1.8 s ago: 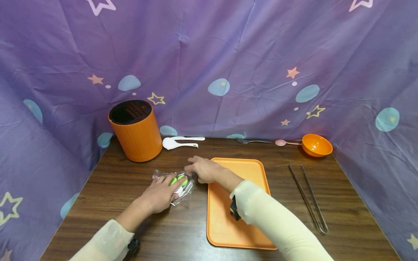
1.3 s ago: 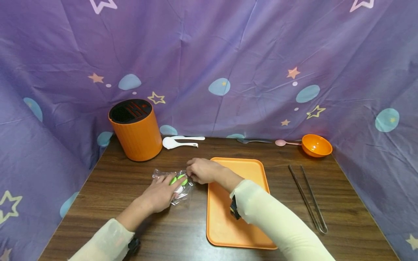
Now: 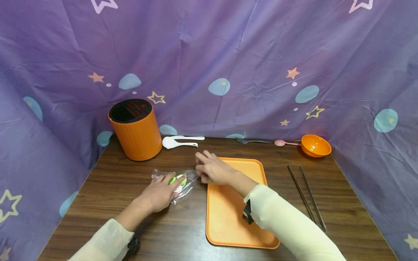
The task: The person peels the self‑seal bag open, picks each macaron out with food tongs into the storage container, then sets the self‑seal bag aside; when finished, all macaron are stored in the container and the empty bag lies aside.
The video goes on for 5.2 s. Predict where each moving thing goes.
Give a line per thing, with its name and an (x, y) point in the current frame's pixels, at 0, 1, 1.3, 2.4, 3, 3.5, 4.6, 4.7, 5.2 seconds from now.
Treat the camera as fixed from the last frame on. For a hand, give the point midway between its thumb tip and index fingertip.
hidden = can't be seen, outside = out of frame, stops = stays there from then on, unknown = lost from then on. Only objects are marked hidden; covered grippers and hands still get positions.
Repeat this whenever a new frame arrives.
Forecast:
left hand: (188, 184) (188, 184) (188, 184) (188, 184) (186, 182) (170, 185) (165, 186) stops
right hand: (209, 174) (202, 182) (205, 182) (198, 196) (206, 202) (207, 205) (276, 187) (285, 187) (308, 193)

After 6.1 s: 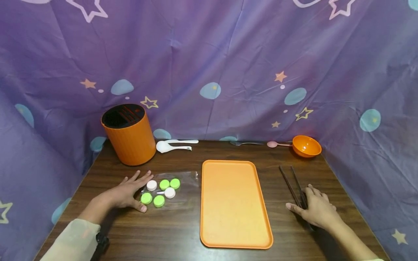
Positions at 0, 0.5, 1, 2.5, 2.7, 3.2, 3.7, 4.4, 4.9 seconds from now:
metal food tongs: (298, 194) (295, 190) (273, 180) (203, 186) (203, 185) (215, 185) (236, 179) (240, 177) (240, 177)
green macaron: (175, 183) (175, 183) (175, 183) (175, 182) (175, 182) (187, 181) (206, 171) (211, 168) (212, 168)
right hand: (300, 193) (304, 196) (284, 186) (215, 188) (216, 188) (228, 187) (245, 180) (248, 179) (249, 179)

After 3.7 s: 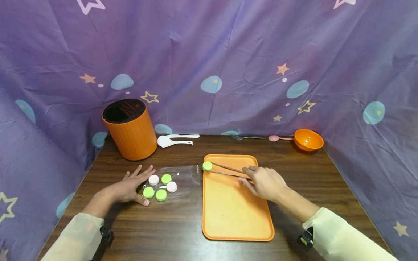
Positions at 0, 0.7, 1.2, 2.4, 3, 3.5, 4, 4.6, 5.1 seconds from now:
metal food tongs: (237, 173) (240, 172) (241, 172) (205, 188) (202, 188) (208, 186) (214, 187) (214, 187) (227, 183)
pale pink macaron: (172, 186) (172, 186) (172, 186) (172, 186) (171, 186) (177, 185) (182, 185) (184, 185) (196, 177)
right hand: (247, 175) (250, 173) (250, 173) (218, 188) (213, 187) (220, 187) (224, 188) (223, 188) (235, 183)

